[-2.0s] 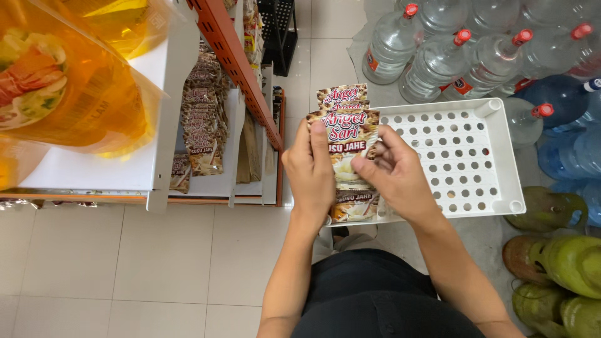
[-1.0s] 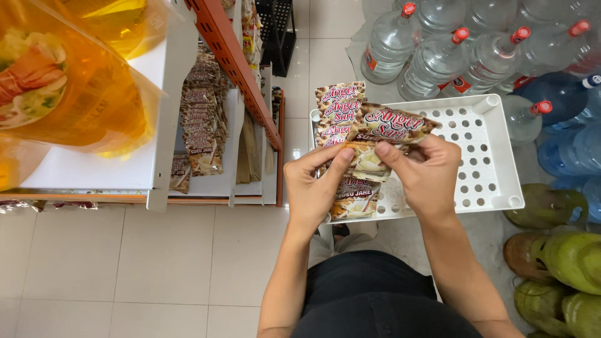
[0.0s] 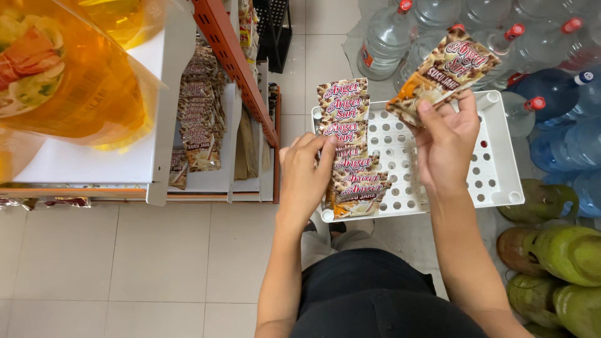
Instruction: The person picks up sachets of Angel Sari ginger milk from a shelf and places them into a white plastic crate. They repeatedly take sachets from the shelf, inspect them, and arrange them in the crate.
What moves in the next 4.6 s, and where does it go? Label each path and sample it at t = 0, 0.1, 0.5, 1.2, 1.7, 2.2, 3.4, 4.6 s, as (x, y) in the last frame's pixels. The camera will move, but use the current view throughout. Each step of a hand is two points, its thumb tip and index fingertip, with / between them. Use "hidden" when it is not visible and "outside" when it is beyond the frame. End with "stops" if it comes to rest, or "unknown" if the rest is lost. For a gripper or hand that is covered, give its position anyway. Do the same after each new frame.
Anget Sari ginger milk sachet: (443, 77) (422, 85) (416, 93) (362, 121) (360, 131) (363, 128) (346, 131) (349, 124)
left hand: (335, 139)/(342, 140) (331, 134)/(340, 134) (340, 139)/(330, 121) (336, 144)/(335, 131) (344, 147)/(335, 133) (349, 148)/(329, 125) (333, 144)/(329, 140) (327, 144)/(332, 115)
right hand: (416, 99)/(438, 86) (410, 103)/(430, 87) (402, 111)/(423, 85) (370, 139)/(374, 116) (363, 154)/(367, 126) (368, 147)/(372, 120) (378, 135)/(376, 123) (368, 121)/(366, 120)

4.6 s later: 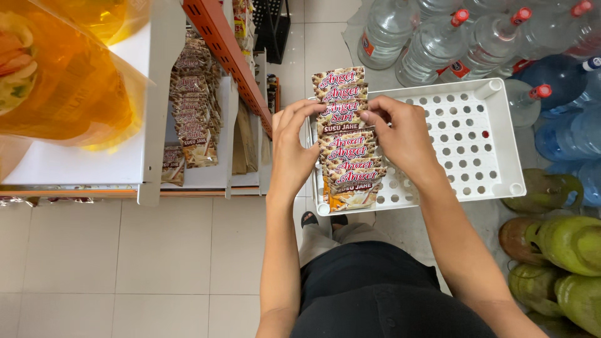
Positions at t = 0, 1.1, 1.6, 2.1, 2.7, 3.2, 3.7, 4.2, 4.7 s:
Anget Sari ginger milk sachet: (342, 119) (342, 117) (331, 114) stops
left hand: (322, 139)/(326, 109) (321, 143)/(326, 103) (315, 131)/(319, 114) (314, 114)/(315, 102) (300, 117)/(303, 95) (292, 128)/(299, 99) (297, 137)/(296, 111) (277, 158)/(265, 138) (215, 164)/(200, 154)
right hand: (363, 114)/(362, 113) (371, 120)/(373, 105) (385, 137)/(368, 136) (383, 134)/(364, 109) (379, 144)/(362, 105) (395, 116)/(384, 93) (398, 142)/(402, 110) (390, 180)/(395, 149) (344, 207)/(336, 216)

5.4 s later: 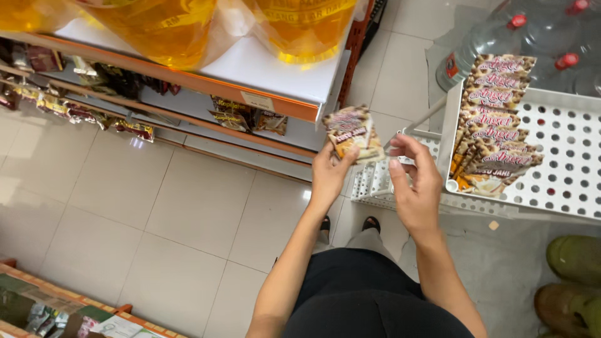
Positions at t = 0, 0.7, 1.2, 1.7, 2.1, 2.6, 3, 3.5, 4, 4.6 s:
folded pair of Anget Sari sachets: (353, 135) (469, 173) (545, 184) (565, 195) outside outside (585, 179) (566, 179) (571, 167) outside
left hand: (360, 147)/(346, 140) (458, 173)/(452, 183) (527, 177)/(516, 176) (551, 163)/(550, 163) (581, 173)/(570, 185) outside/(591, 227) (575, 161)/(575, 158) (558, 152)/(560, 158) (530, 148)/(529, 146) (538, 143)/(523, 147)
right hand: (396, 159)/(398, 143) (496, 177)/(476, 189) (556, 190)/(536, 204) (569, 193)/(550, 204) (592, 198)/(571, 194) (586, 243)/(594, 231) (568, 169)/(563, 169) (538, 180)/(552, 161) (539, 185)/(563, 151) outside

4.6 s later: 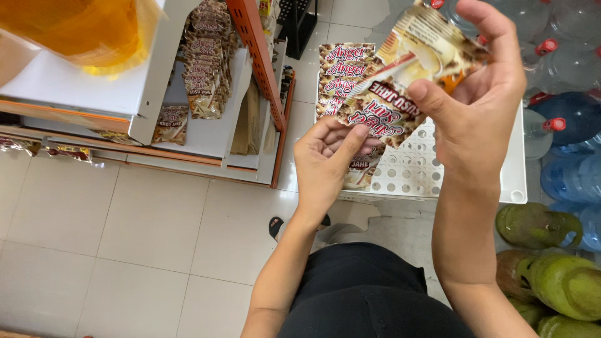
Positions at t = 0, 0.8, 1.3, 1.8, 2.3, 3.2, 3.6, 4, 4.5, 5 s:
folded pair of Anget Sari sachets: (411, 77) (418, 75) (426, 73) (426, 76) (425, 82) (417, 97) (402, 91) (394, 107) (396, 109) (408, 90)
left hand: (365, 130)/(357, 135) (376, 127)/(370, 132) (377, 129)/(374, 132) (382, 134)/(378, 135) (392, 141)/(387, 136) (378, 74)/(382, 59) (408, 61)/(404, 18) (396, 80)/(387, 41) (388, 98)/(387, 91) (376, 96)/(374, 83)
right hand: (407, 81)/(455, 14) (392, 91)/(414, 43) (385, 78)/(414, 59) (390, 81)/(425, 49) (394, 94)/(410, 50) (445, 112)/(435, 93) (391, 132)/(411, 102) (407, 104)/(409, 101) (415, 88)/(415, 90) (396, 100)/(407, 91)

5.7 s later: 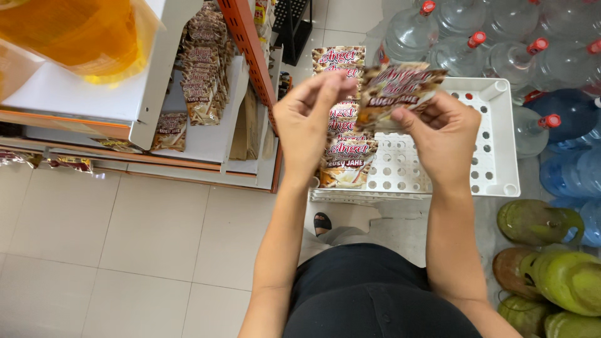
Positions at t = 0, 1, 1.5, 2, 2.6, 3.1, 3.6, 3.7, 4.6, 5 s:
folded pair of Anget Sari sachets: (396, 97) (380, 100) (475, 114) (501, 134) (493, 145) stops
left hand: (338, 79)/(342, 69) (394, 76)/(389, 48) (453, 132)/(459, 90) (500, 186)/(476, 152) (335, 157)/(308, 123) (337, 150)/(309, 112) (351, 144)/(329, 106) (350, 144)/(332, 111) (312, 141)/(305, 110) (254, 157)/(251, 145)
right hand: (390, 104)/(401, 97) (395, 109)/(403, 88) (506, 97)/(508, 110) (519, 145)/(561, 121) (365, 175)/(380, 110) (362, 162)/(368, 110) (349, 163)/(361, 112) (348, 162)/(361, 109) (356, 137)/(393, 88) (265, 177)/(272, 170)

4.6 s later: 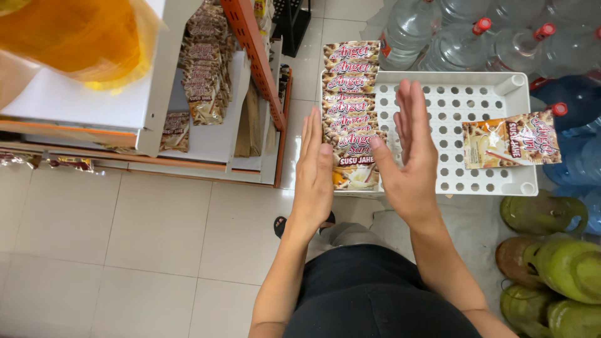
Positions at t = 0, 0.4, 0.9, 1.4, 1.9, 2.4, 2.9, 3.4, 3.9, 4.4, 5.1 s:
Anget Sari ginger milk sachet: (206, 104) (206, 104) (212, 103) (219, 101) (273, 115) (366, 123) (383, 128) (378, 113) (277, 91) (288, 100) (292, 112)
Anget Sari ginger milk sachet: hidden hidden hidden hidden hidden hidden hidden hidden (384, 140) (354, 161) (352, 160)
left hand: (325, 145)/(315, 111) (263, 162)/(260, 149) (211, 204)/(213, 186) (200, 195)/(207, 182) (266, 138)/(266, 124) (349, 149)/(348, 129) (359, 149)/(349, 121) (356, 129)/(345, 106) (271, 116)/(263, 102) (281, 124)/(273, 110) (286, 132)/(279, 118)
right hand: (370, 140)/(410, 89) (276, 183)/(283, 175) (222, 118)/(221, 113) (224, 122)/(230, 123) (286, 146)/(307, 125) (366, 143)/(369, 133) (370, 142)/(375, 135) (389, 126)/(392, 115) (392, 141)/(404, 131) (359, 173)/(377, 139) (349, 172)/(375, 127)

